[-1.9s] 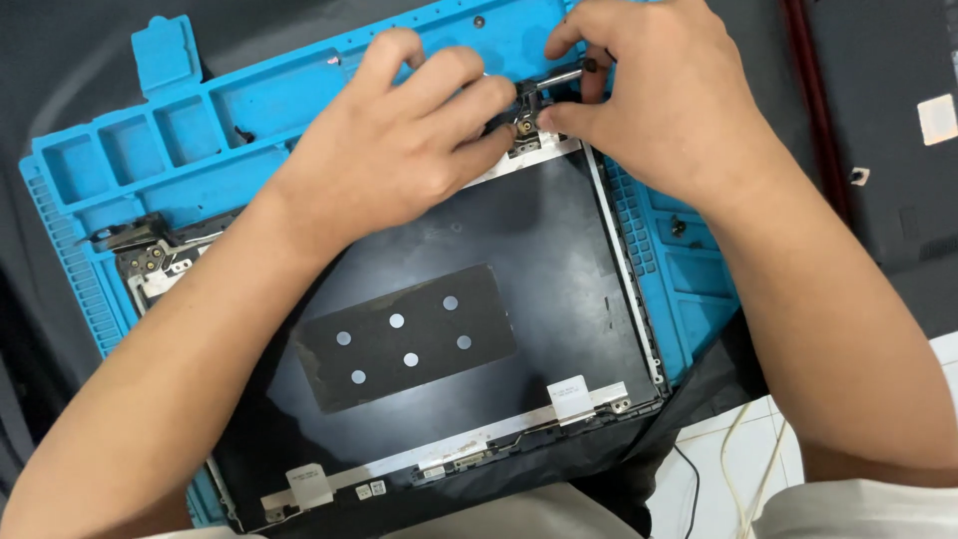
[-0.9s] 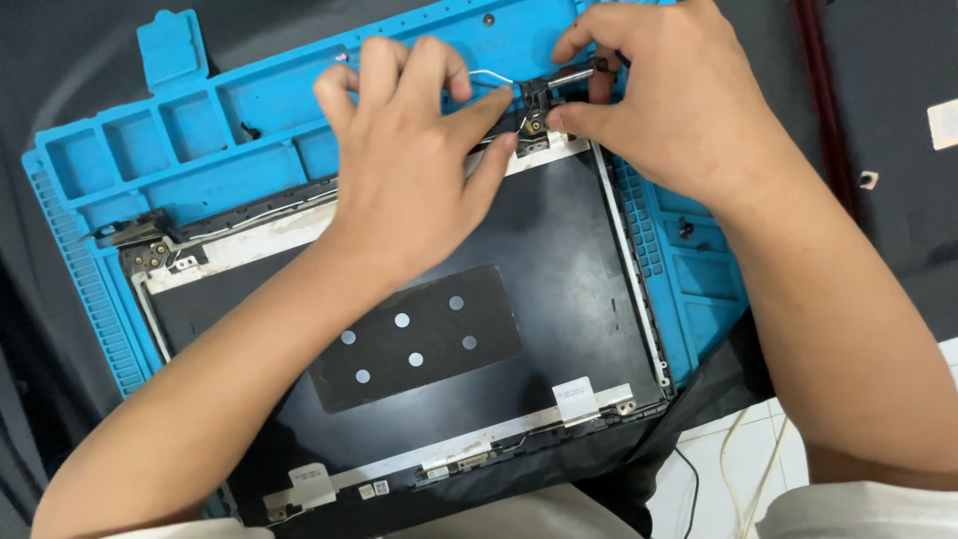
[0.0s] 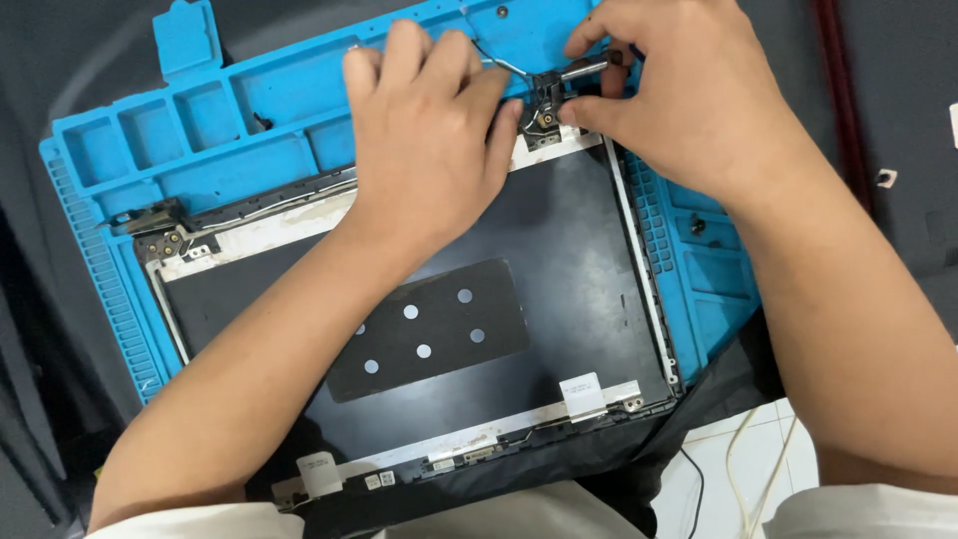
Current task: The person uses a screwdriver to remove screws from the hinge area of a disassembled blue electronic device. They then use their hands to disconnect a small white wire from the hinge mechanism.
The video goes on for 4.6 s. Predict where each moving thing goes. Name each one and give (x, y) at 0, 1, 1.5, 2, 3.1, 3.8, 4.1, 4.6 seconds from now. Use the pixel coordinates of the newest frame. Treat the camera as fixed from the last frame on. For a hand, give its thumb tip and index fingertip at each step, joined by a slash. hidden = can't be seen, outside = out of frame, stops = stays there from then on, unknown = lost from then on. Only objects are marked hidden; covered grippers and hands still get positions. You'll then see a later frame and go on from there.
thin black wire: hidden (558, 65) (542, 57) (518, 69) (524, 109) (511, 64) (527, 52) (569, 55)
left hand: (505, 109)/(493, 93) (526, 132)/(549, 76) (505, 106)/(537, 78) (513, 87)/(493, 80) (530, 120)/(535, 107) (532, 129)/(529, 121) (528, 133)/(542, 117) (519, 133)/(551, 117)

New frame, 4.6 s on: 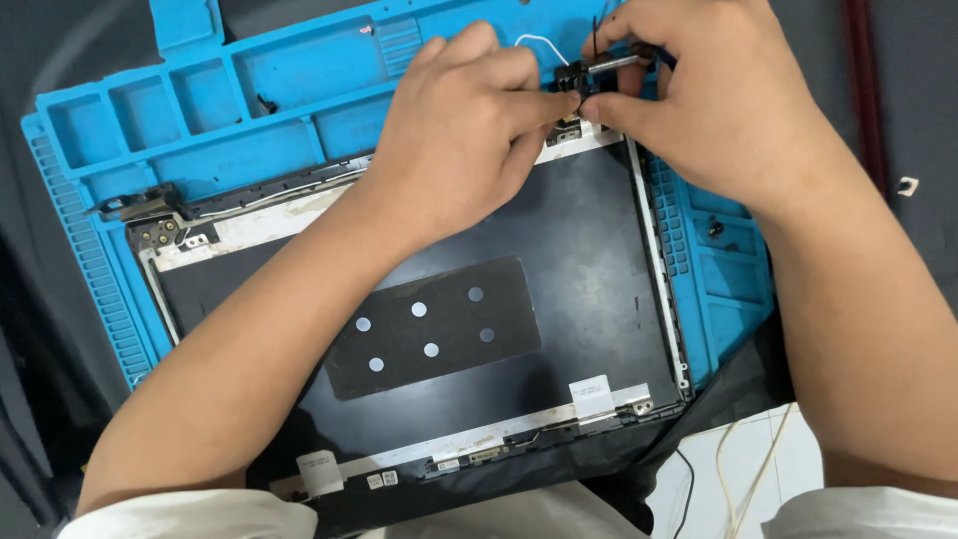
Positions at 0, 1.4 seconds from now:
thin white wire: (539, 39) (517, 53)
thin black wire: (594, 45) (529, 50)
left hand: (538, 124)/(572, 108) (531, 161)/(549, 121)

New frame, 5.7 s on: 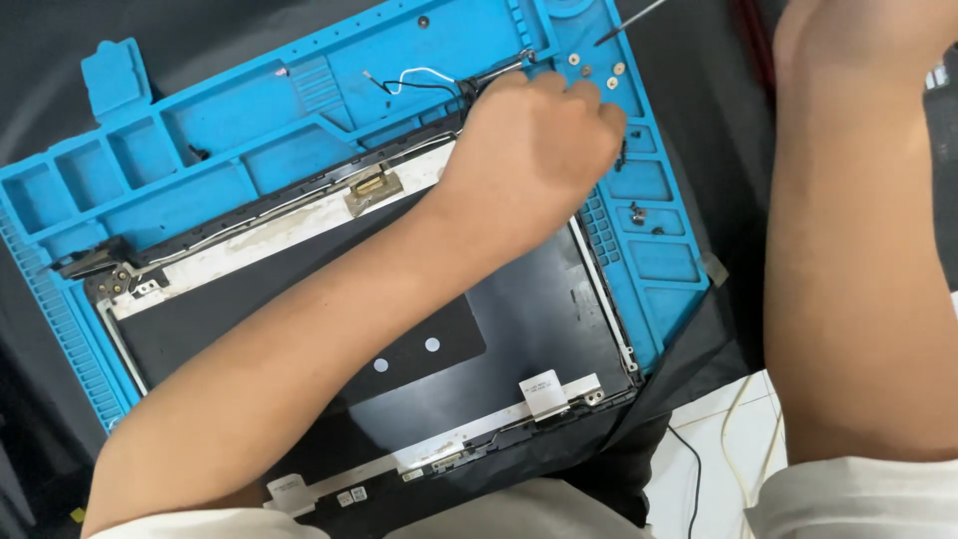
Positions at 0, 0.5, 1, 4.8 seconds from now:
black-handled screwdriver: hidden hidden outside (691, 55)
small flat-head silver screw: (585, 70) (580, 121) (576, 148) (524, 160)
left hand: (575, 154)/(574, 147) (500, 153)/(478, 152) (522, 191)/(515, 140) (486, 179)/(487, 151)

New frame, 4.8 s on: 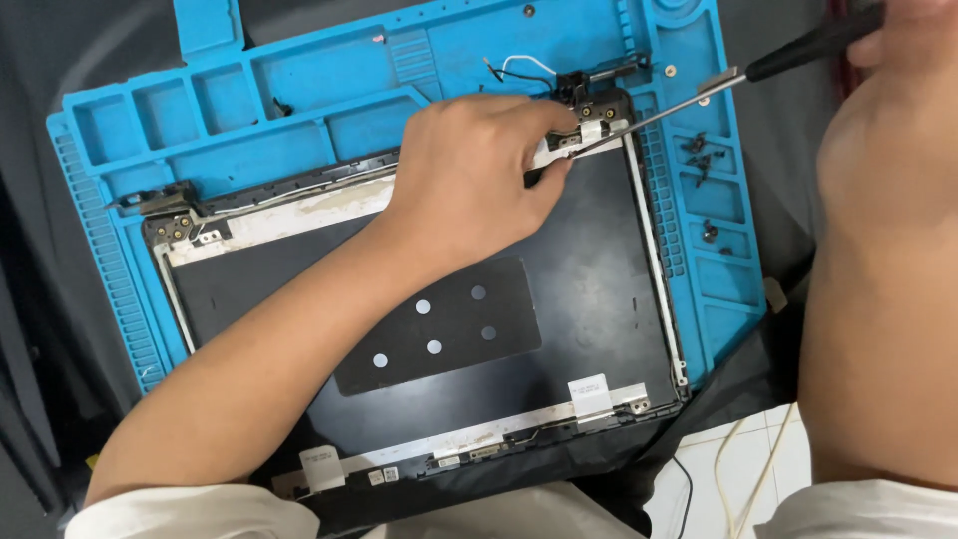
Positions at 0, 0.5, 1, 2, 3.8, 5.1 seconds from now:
black-handled screwdriver: (756, 72) hidden hidden (772, 69) (797, 71) hidden
left hand: (561, 163)/(569, 134) (568, 180)/(579, 139) (578, 178)/(562, 166) (574, 180)/(543, 181) (568, 168)/(539, 165) (574, 174)/(571, 109)

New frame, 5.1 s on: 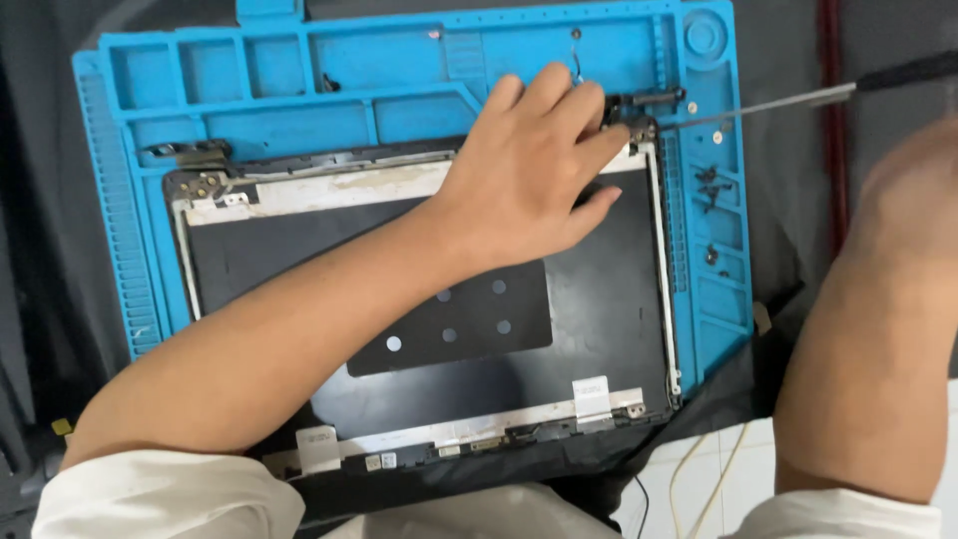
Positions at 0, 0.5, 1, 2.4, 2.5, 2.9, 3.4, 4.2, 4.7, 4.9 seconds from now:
black-handled screwdriver: hidden hidden (796, 68) (603, 342) (603, 342) (641, 310) (908, 99) (830, 55) stops
left hand: (608, 194)/(617, 135) (612, 207)/(625, 125) (612, 207)/(630, 125) (611, 205)/(630, 131) (607, 205)/(639, 137) (609, 195)/(626, 141) (609, 193)/(640, 145) (616, 191)/(632, 146) stops

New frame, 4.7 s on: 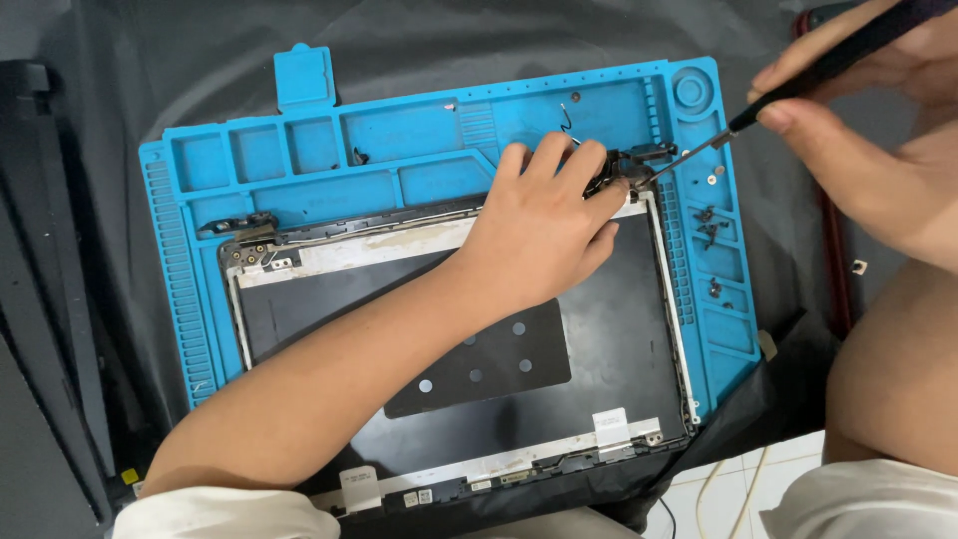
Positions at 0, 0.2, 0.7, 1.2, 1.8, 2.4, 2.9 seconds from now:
black-handled screwdriver: (751, 115) (751, 114) (752, 131) (770, 128) (766, 109) (764, 100) (817, 95)
right hand: (800, 114)/(795, 105) (789, 116)/(794, 104) (810, 108)/(819, 67) (860, 120)/(879, 54) (822, 98)/(857, 24) (830, 109)/(828, 88) (852, 119)/(907, 41)

